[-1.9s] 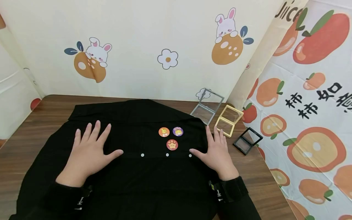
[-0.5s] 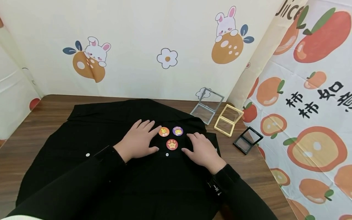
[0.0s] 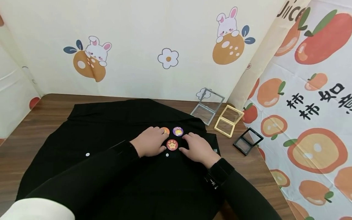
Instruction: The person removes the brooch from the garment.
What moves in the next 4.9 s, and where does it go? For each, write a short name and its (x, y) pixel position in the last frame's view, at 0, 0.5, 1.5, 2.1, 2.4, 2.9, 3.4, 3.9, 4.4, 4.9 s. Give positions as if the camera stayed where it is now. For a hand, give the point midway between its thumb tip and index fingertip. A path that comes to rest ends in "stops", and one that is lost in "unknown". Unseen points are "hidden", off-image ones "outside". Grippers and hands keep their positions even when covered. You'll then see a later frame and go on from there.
red round brooch: (172, 145) (173, 145) (174, 144) (174, 142) (174, 140) (173, 137) (174, 136) (172, 136) stops

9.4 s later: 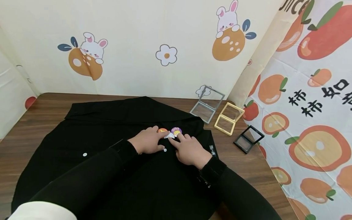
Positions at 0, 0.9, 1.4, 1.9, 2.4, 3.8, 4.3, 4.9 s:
red round brooch: (170, 136) (170, 136) (170, 135) (170, 135) (170, 135) (167, 134) (163, 135) (162, 136)
left hand: (167, 141) (167, 141) (167, 140) (167, 132) (168, 134) (163, 133) (160, 132) (160, 132)

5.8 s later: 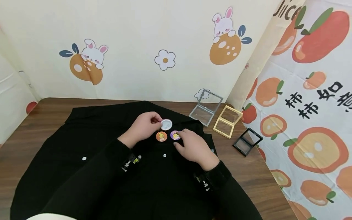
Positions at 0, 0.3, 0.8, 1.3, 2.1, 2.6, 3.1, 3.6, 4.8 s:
red round brooch: (166, 125) (166, 120) (167, 127) (166, 133) (169, 133) (168, 134) (168, 133) stops
left hand: (162, 124) (160, 121) (161, 129) (160, 135) (162, 137) (163, 136) (162, 136) (162, 135) (160, 134)
right hand: (175, 139) (171, 126) (169, 128) (168, 134) (169, 136) (169, 135) (168, 134) stops

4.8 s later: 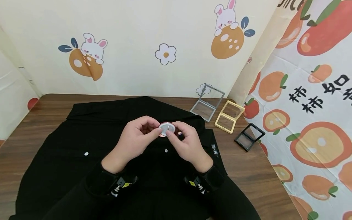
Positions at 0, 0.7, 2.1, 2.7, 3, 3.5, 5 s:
red round brooch: (167, 129) (170, 133) (180, 129) (204, 103) (205, 103) (201, 106) hidden
left hand: (161, 130) (165, 133) (148, 130) (148, 141) stops
right hand: (167, 131) (170, 131) (179, 131) (204, 105) (205, 105) (203, 108) (201, 115)

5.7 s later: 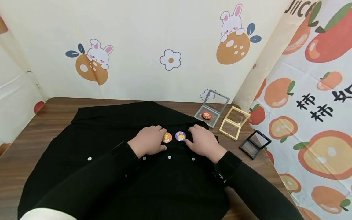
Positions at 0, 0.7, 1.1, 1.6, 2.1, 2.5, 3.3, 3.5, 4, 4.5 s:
purple round brooch: (180, 136) (180, 136) (180, 136) (180, 136) (180, 135) (181, 135) (181, 133) (181, 131) (180, 128) (180, 127)
left hand: (165, 140) (172, 137) (171, 137) unknown
right hand: (187, 136) (185, 137) (185, 140) (182, 137) (182, 137) (182, 138) (183, 134) (183, 132) (183, 130) (183, 129)

